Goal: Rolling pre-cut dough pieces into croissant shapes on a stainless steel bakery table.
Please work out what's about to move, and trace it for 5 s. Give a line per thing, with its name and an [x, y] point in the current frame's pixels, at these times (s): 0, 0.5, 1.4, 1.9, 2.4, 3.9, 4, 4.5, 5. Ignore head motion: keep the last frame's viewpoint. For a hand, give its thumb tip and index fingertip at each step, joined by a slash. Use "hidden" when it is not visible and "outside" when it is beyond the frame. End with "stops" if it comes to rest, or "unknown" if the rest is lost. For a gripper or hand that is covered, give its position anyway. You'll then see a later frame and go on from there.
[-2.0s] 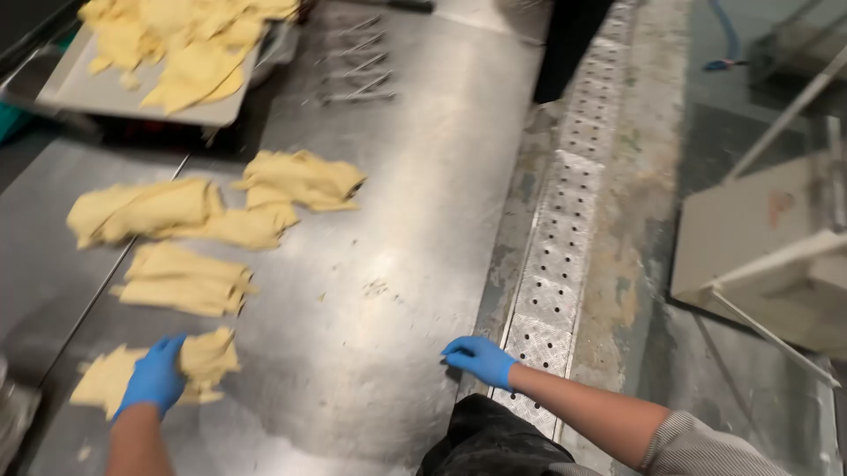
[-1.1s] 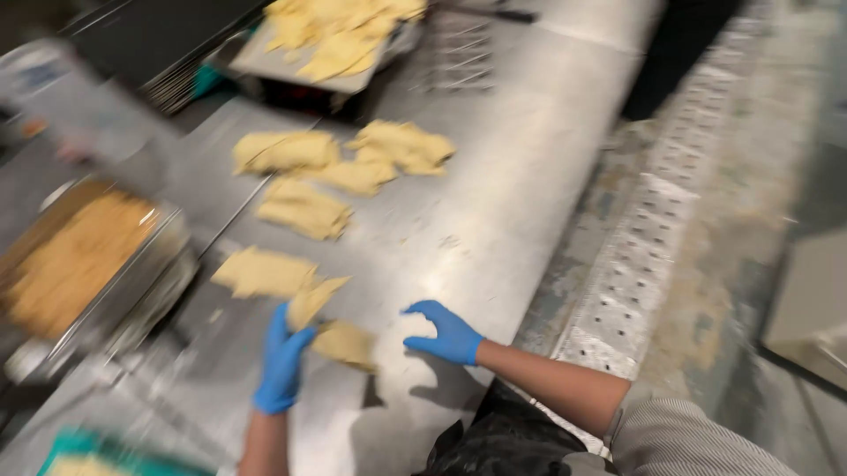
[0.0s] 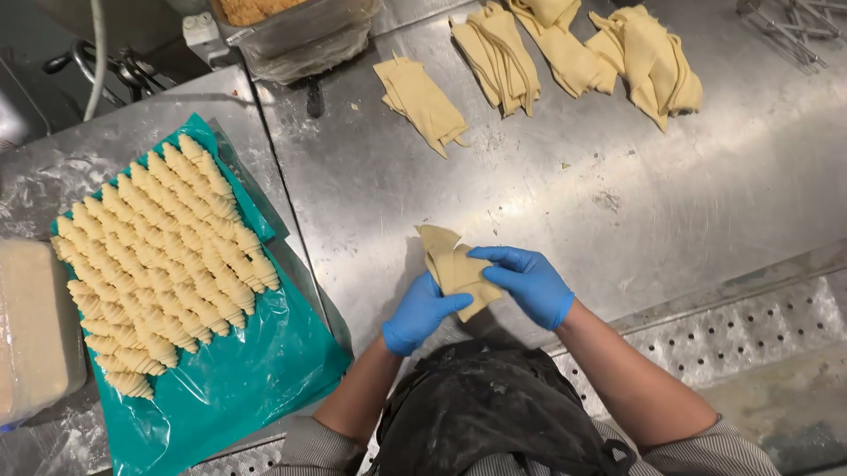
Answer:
triangular croissant dough piece: [459, 274] [448, 273] [448, 276] [433, 281] [423, 256] [427, 254] [425, 251] [436, 261] [429, 276]
triangular croissant dough piece: hidden [488, 267] [536, 196] stops
left hand: [466, 295]/[469, 267] [447, 282]/[461, 268] [453, 315]/[459, 303] [438, 306]/[419, 278] [456, 328]/[445, 283] [448, 330]/[441, 294] [446, 324]/[437, 288] [423, 300]/[405, 271] [414, 283]/[402, 262]
right hand: [490, 267]/[476, 254] [504, 252]/[498, 254] [449, 257]/[439, 255] [422, 264]/[418, 260] [397, 198]/[397, 193] [455, 335]/[446, 301] [451, 329]/[446, 294] [456, 328]/[441, 296] [429, 271]/[421, 267]

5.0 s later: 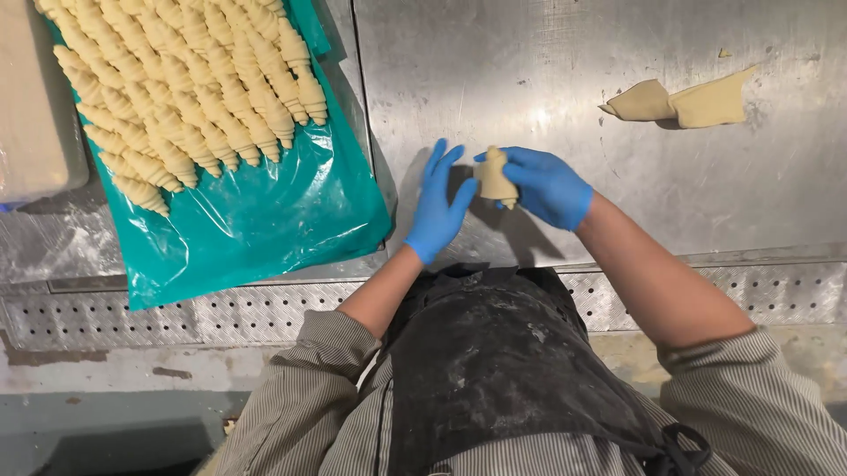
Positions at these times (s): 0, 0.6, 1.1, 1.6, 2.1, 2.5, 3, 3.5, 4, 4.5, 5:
triangular croissant dough piece: [495, 178] [535, 282] [509, 313] [492, 317] [490, 316] [474, 317] [477, 308] [416, 304] [225, 249] [218, 225] [211, 203]
triangular croissant dough piece: [711, 102] [711, 102] [711, 102] [711, 102] [711, 102] [711, 102] [711, 102] [711, 102] [711, 102] [711, 102] [721, 132]
left hand: [473, 181]/[463, 151] [484, 252]/[487, 245] [477, 271]/[480, 265] [457, 265]/[463, 255] [456, 266]/[465, 255] [461, 255]/[470, 242] [458, 249]/[468, 235] [445, 239]/[454, 225] [306, 211]/[293, 193] [189, 182]/[136, 182] [263, 171]/[198, 166]
right hand: [501, 174]/[484, 163] [553, 251]/[517, 216] [540, 272]/[509, 235] [531, 275]/[497, 237] [529, 273]/[496, 237] [518, 269]/[487, 241] [518, 256]/[489, 219] [483, 247]/[458, 221] [369, 219]/[362, 201] [464, 222]/[460, 214] [727, 143]/[751, 140]

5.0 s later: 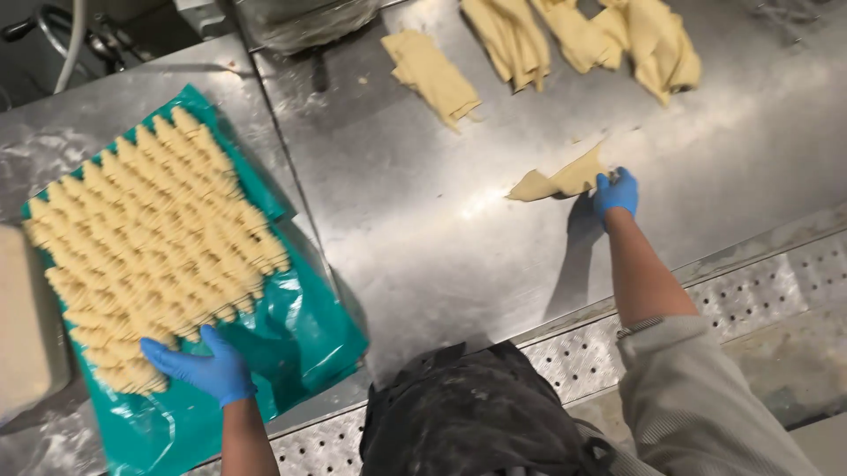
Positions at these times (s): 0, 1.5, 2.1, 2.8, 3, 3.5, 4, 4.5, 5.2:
triangular croissant dough piece: [146, 374] [132, 363] stops
triangular croissant dough piece: [532, 188] [481, 270] [486, 249] [458, 258] [469, 250] [458, 239] [482, 286] [462, 248] [458, 242]
triangular croissant dough piece: [580, 173] [516, 226] [526, 228] [509, 210] [570, 160] [585, 156] stops
left hand: [206, 325]/[143, 340] [496, 280]/[488, 270] [507, 257]/[499, 235] [467, 273]/[471, 263] [477, 259]/[479, 246] [478, 265]/[470, 239] [440, 282]/[431, 262] [495, 297]/[485, 251] [453, 284]/[456, 272]
right hand: [595, 176]/[612, 169] [531, 224]/[510, 217] [523, 257]/[514, 252] [542, 187]/[526, 190] [585, 155]/[586, 156] [486, 224]/[471, 217] [484, 275]/[475, 274] [420, 178]/[415, 182] [483, 281]/[465, 259]

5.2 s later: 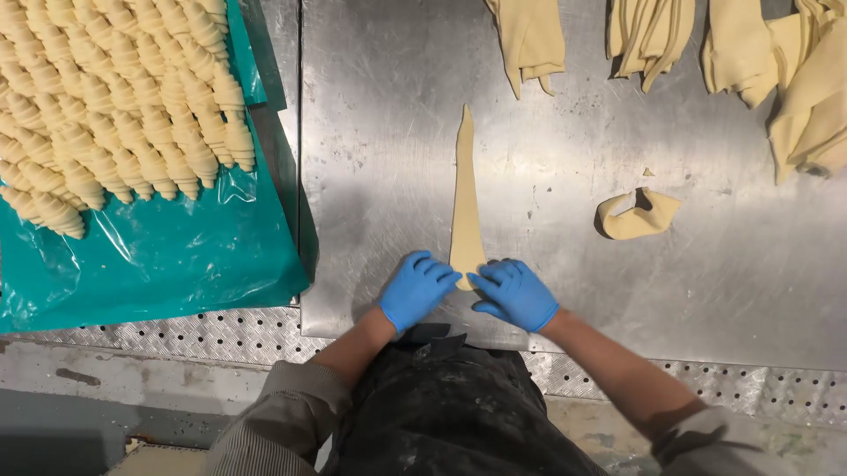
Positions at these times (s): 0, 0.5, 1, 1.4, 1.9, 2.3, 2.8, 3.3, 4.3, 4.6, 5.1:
triangular croissant dough piece: [466, 227] [470, 265] [475, 259] [478, 257] [489, 253] [482, 394] outside outside outside stops
left hand: [445, 288]/[454, 278] [441, 302]/[451, 294] [452, 318]/[465, 289] [459, 314]/[466, 282] [447, 289]/[438, 255] [454, 316]/[461, 296] [458, 387]/[459, 377] [453, 393]/[458, 378] [454, 389]/[464, 373] stops
right hand: [477, 307]/[471, 279] [484, 312]/[474, 300] [471, 333]/[469, 305] [467, 325]/[473, 287] [473, 261]/[470, 231] [488, 327]/[460, 300] [537, 412]/[502, 352] [525, 418]/[493, 357] [518, 408]/[485, 352] [515, 414]/[483, 354] [513, 406]/[482, 353]

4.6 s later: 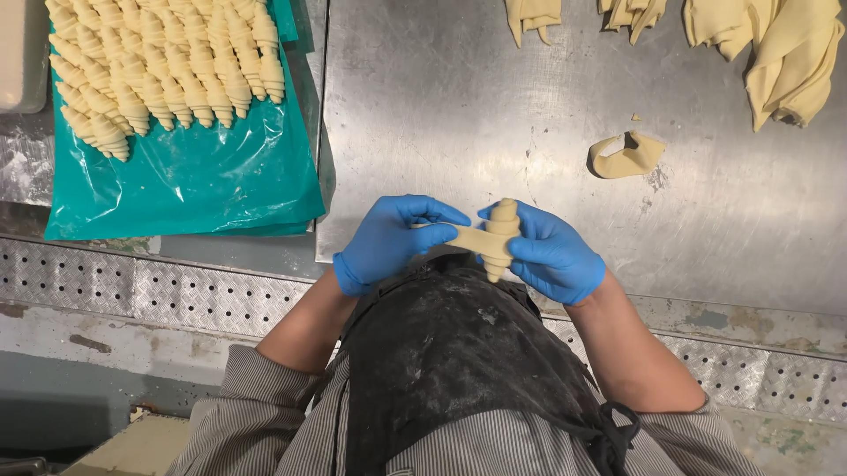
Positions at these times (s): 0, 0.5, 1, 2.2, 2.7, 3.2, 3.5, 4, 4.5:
triangular croissant dough piece: [499, 241] [500, 237] [492, 231] [248, 153] [218, 113] [218, 129] [171, 140] stops
triangular croissant dough piece: [627, 157] [627, 157] [627, 157] [627, 157] [627, 157] [627, 157] [691, 161] [646, 162] [598, 185]
left hand: [453, 234]/[462, 224] [448, 232]/[458, 221] [456, 232]/[462, 221] [246, 174]/[219, 150] [242, 135]/[190, 92] [258, 133]/[180, 106] [296, 133]/[235, 100] [480, 164]/[463, 120] [575, 168]/[599, 185]
right hand: [508, 247]/[479, 213] [507, 245]/[478, 213] [495, 243]/[474, 210] [292, 180]/[287, 157] [403, 206]/[400, 198] [597, 188]/[601, 183] [694, 169]/[717, 158] [659, 161]/[660, 163] [588, 217]/[600, 213]

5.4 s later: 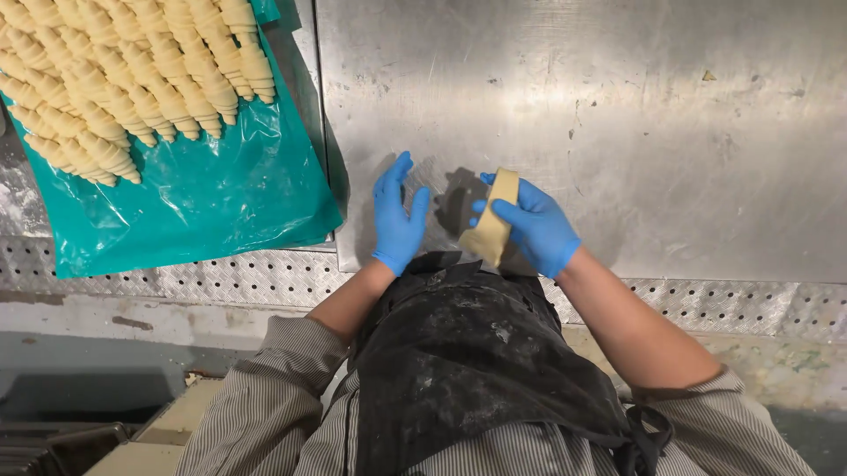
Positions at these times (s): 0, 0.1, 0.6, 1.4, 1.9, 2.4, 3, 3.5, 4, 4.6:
triangular croissant dough piece: [492, 219] [474, 212] [471, 147] [457, 167] [459, 155] [451, 173] [430, 219] [435, 290] [425, 315] [419, 319]
left hand: [426, 190]/[409, 159] [444, 196]/[436, 165] [488, 251]/[506, 206] [443, 228]/[454, 213] [457, 234]/[458, 192] [438, 205]/[421, 160] [425, 205]/[430, 184] [403, 263]/[414, 250] [407, 276]/[417, 260] [404, 276]/[416, 262]
right hand: [498, 202]/[486, 182] [484, 193]/[478, 171] [472, 54]/[469, 53] [470, 231]/[468, 216] [461, 242]/[469, 197] [453, 250]/[449, 211] [460, 198]/[437, 184] [484, 257]/[459, 219] [465, 284]/[443, 243] [461, 278]/[440, 247]

